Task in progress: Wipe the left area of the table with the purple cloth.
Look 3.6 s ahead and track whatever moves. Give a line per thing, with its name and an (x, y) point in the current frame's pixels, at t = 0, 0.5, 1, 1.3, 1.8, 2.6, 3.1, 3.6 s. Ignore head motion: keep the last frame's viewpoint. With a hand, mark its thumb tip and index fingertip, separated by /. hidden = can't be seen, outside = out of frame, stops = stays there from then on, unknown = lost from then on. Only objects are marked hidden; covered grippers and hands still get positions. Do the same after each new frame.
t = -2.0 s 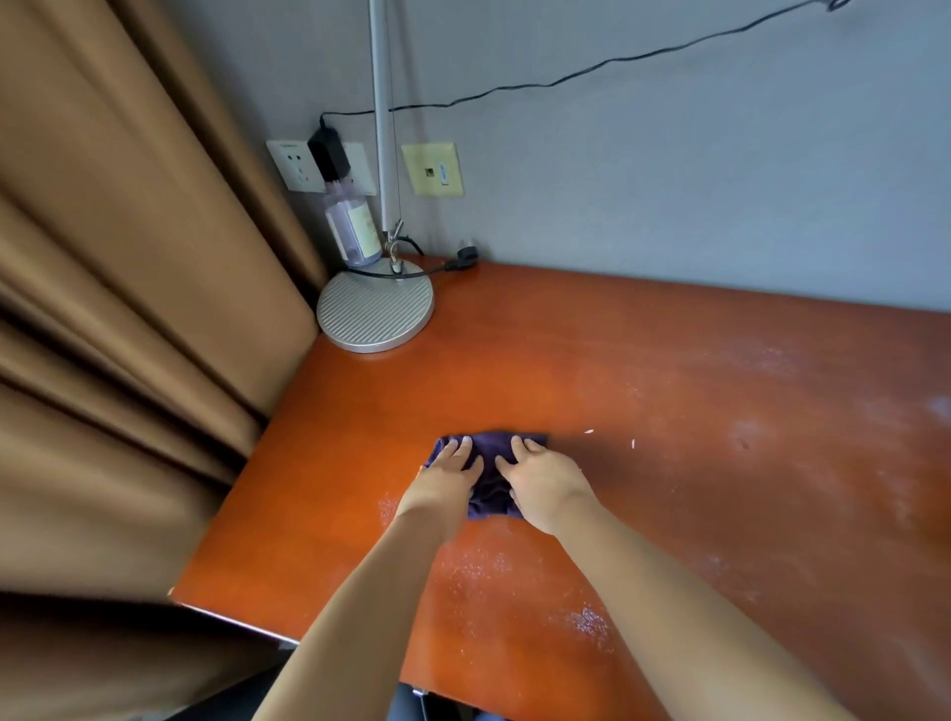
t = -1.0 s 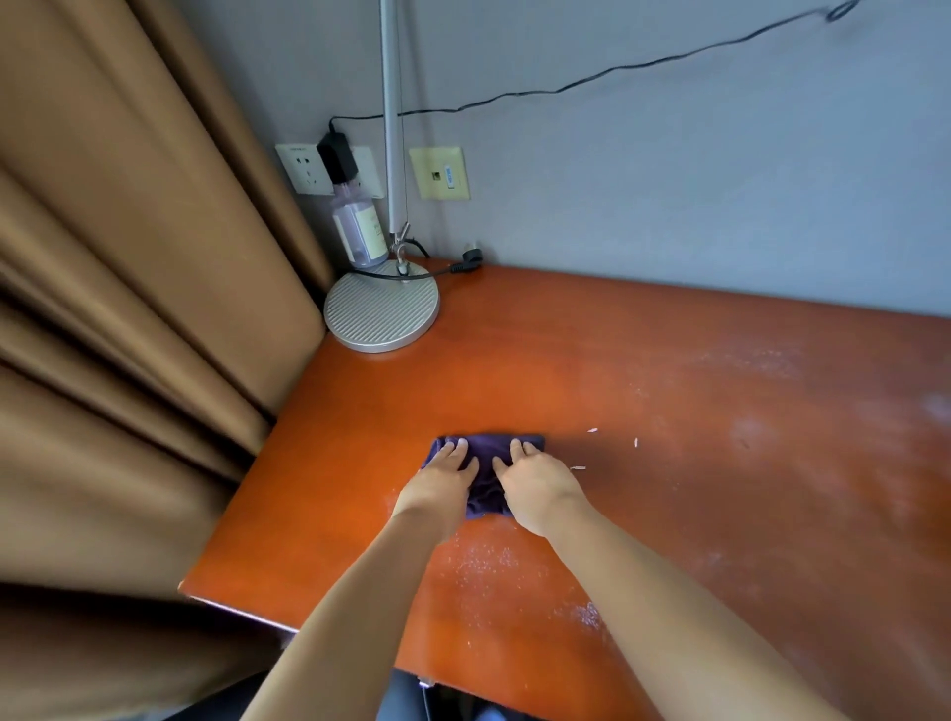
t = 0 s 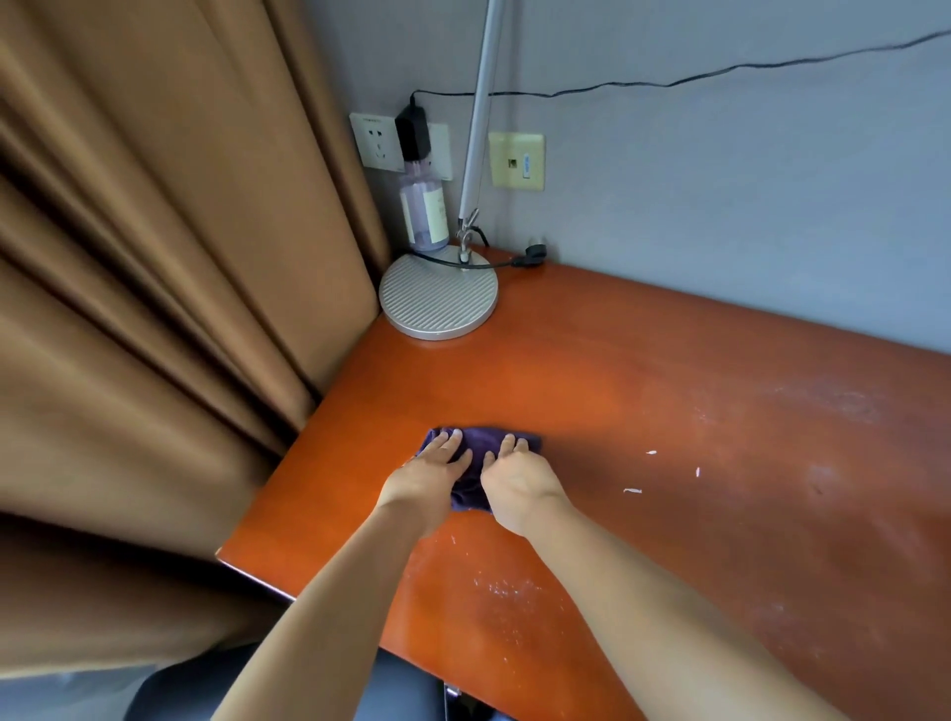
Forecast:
purple cloth: (477, 465) (470, 514) (457, 549) (444, 494) (439, 475) (411, 553) (355, 523) (435, 617)
left hand: (443, 480)/(471, 435) (438, 533)/(457, 481) (434, 564)/(444, 512) (417, 508)/(435, 460) (413, 497)/(419, 449) (396, 576)/(385, 527) (341, 550)/(329, 501) (431, 670)/(404, 592)
right hand: (503, 483)/(488, 437) (503, 534)/(480, 483) (495, 562)/(468, 513) (479, 507)/(452, 463) (468, 486)/(444, 446) (438, 539)/(406, 516) (378, 507)/(345, 489) (463, 607)/(423, 582)

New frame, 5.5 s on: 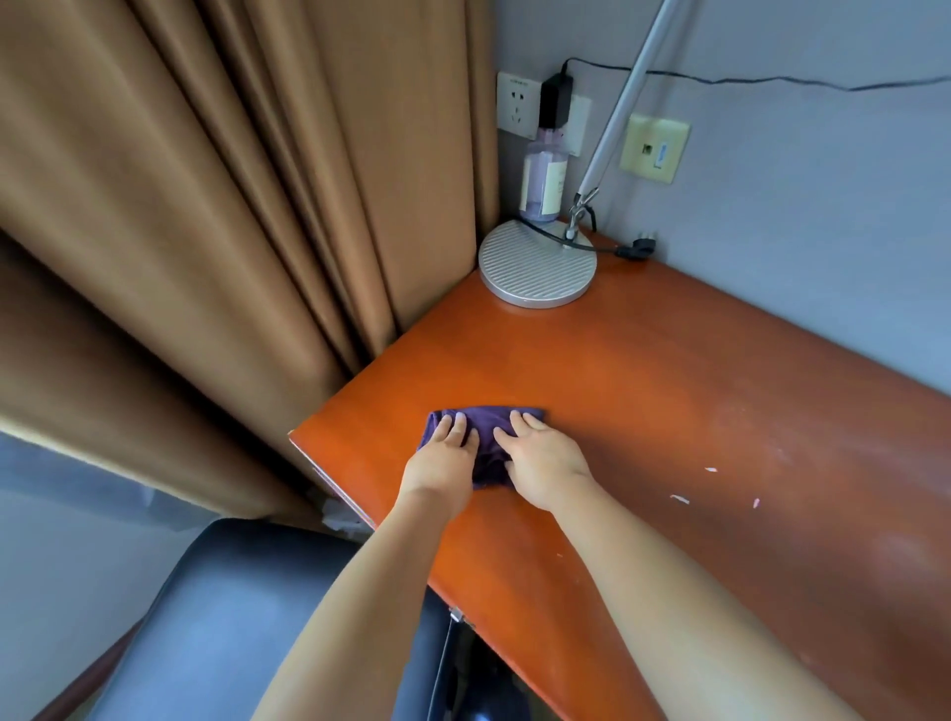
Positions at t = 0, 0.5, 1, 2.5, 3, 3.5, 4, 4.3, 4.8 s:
purple cloth: (484, 443) (559, 623) (584, 568) outside (647, 645) (657, 641) outside (658, 668) (682, 548)
right hand: (511, 452)/(492, 416) (591, 639)/(567, 584) (613, 591)/(598, 541) outside/(647, 698) (682, 687)/(670, 618) (694, 684)/(684, 615) outside/(678, 692) (700, 712)/(684, 636) (712, 576)/(704, 520)

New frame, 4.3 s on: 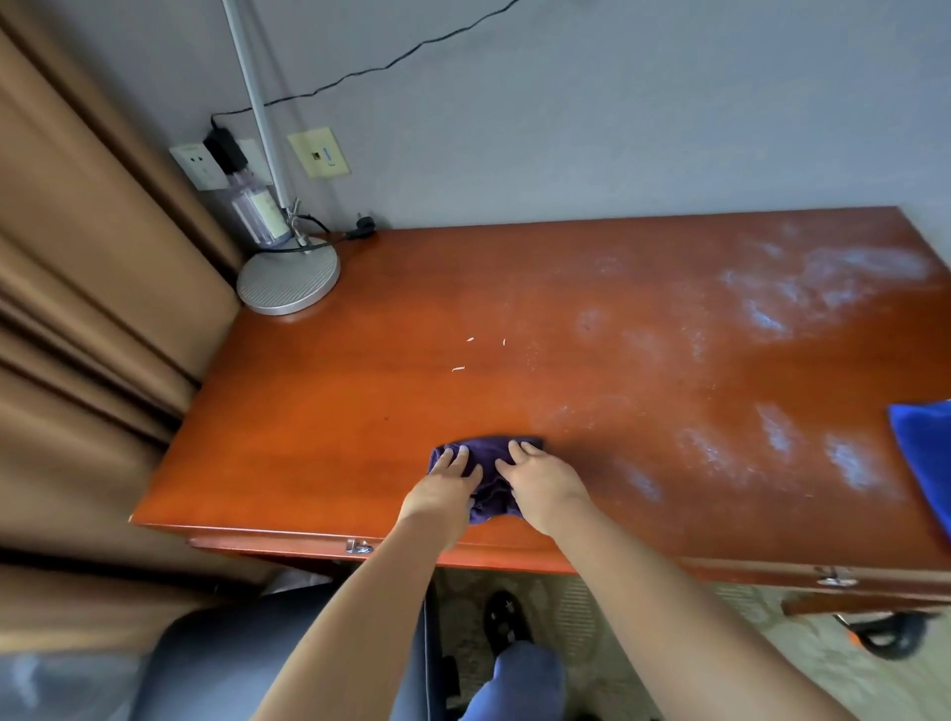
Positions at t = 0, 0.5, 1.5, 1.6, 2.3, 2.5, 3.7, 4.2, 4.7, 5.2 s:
purple cloth: (489, 476) (475, 398) (476, 392) (476, 388) (478, 320) (479, 331) (483, 295) (483, 315) (484, 327) (482, 294)
left hand: (462, 498)/(479, 455) (454, 414)/(468, 380) (456, 415)/(467, 376) (457, 409)/(468, 374) (467, 335)/(472, 308) (460, 351)/(471, 319) (473, 309)/(479, 283) (462, 332)/(475, 302) (465, 347)/(476, 314) (473, 313)/(477, 282)
right hand: (516, 478)/(490, 444) (495, 401)/(477, 371) (502, 395)/(481, 365) (500, 391)/(481, 362) (496, 322)/(482, 300) (499, 338)/(485, 311) (501, 297)/(486, 277) (509, 321)/(488, 293) (508, 332)/(487, 304) (500, 300)/(486, 275)

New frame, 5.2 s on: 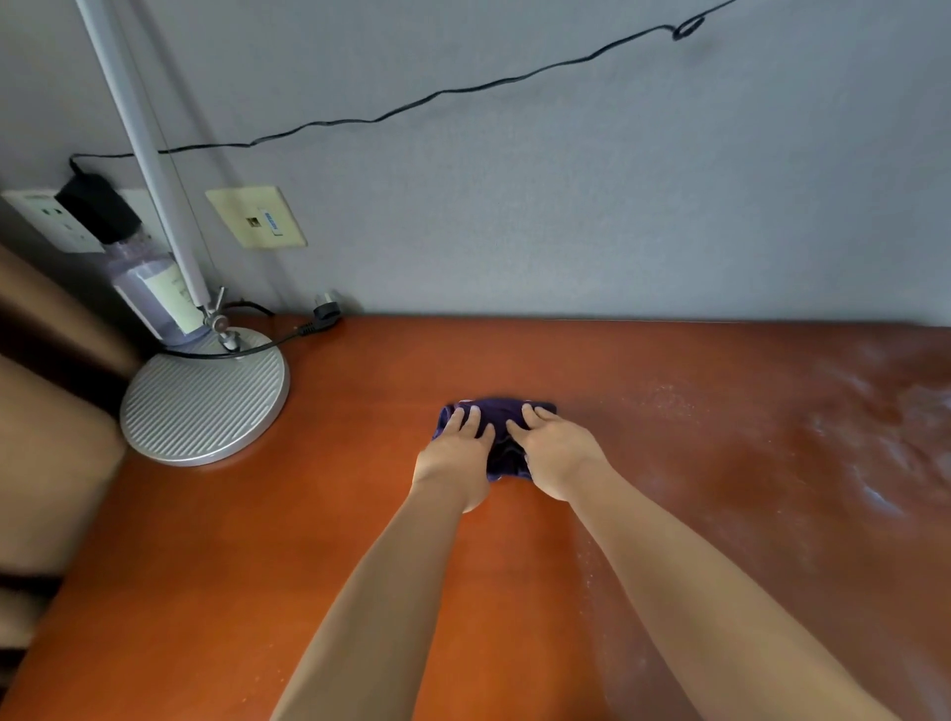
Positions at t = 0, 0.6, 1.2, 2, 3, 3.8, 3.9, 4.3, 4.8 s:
purple cloth: (499, 436) (500, 442) (524, 540) (505, 448) (475, 489) (483, 440) (481, 466) (474, 618) (508, 581)
left hand: (487, 465)/(489, 413) (476, 468)/(487, 418) (491, 569)/(504, 510) (489, 458)/(500, 422) (457, 504)/(471, 465) (464, 452)/(476, 413) (460, 478)/(473, 437) (447, 630)/(471, 576) (487, 599)/(505, 545)
right hand: (526, 449)/(504, 405) (535, 457)/(507, 413) (567, 560)/(528, 504) (526, 457)/(515, 418) (496, 501)/(497, 460) (503, 454)/(506, 418) (500, 482)/(501, 443) (493, 650)/(499, 590) (525, 606)/(528, 549)

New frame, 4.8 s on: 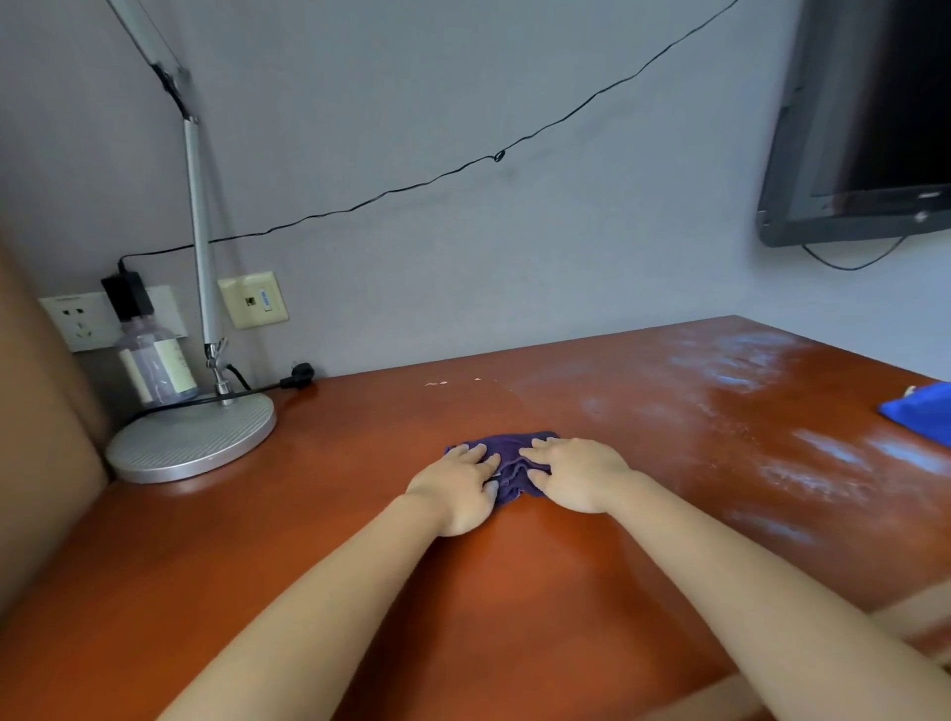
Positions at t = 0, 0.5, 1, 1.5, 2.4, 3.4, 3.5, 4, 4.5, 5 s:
purple cloth: (508, 464) (564, 547) (587, 512) (620, 514) (664, 503) (707, 545) (705, 556) (647, 476) (622, 472) (601, 464)
left hand: (496, 474)/(497, 445) (549, 566)/(553, 517) (569, 528)/(568, 490) (609, 532)/(610, 491) (659, 522)/(654, 482) (699, 569)/(694, 519) (692, 582)/(693, 528) (644, 494)/(636, 458) (611, 487)/(605, 451) (592, 483)/(584, 448)
right hand: (527, 463)/(515, 439) (592, 553)/(569, 508) (612, 515)/(589, 481) (647, 518)/(625, 483) (694, 508)/(670, 478) (744, 549)/(711, 510) (745, 561)/(709, 517) (676, 478)/(655, 452) (647, 477)/(629, 450) (636, 465)/(620, 463)

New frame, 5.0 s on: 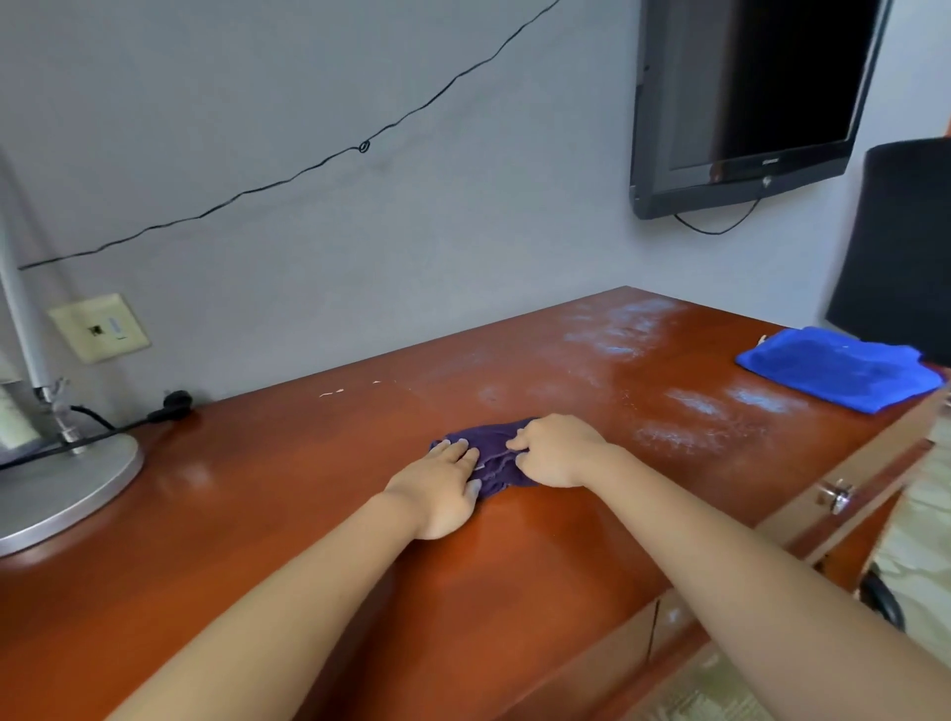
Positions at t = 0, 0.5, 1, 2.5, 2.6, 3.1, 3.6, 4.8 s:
purple cloth: (490, 453) (477, 454) (470, 421) (457, 394) (457, 393) (460, 426) (454, 405) (445, 413)
left hand: (479, 475)/(474, 440) (464, 457)/(457, 438) (459, 425)/(453, 404) (450, 397)/(443, 379) (450, 396)/(443, 379) (452, 435)/(443, 411) (444, 409)/(438, 389) (434, 418)/(427, 395)
right hand: (521, 450)/(511, 448) (497, 438)/(499, 422) (490, 407)/(489, 403) (473, 387)/(474, 374) (473, 385)/(473, 372) (477, 423)/(478, 403) (466, 399)/(468, 380) (458, 409)/(458, 388)

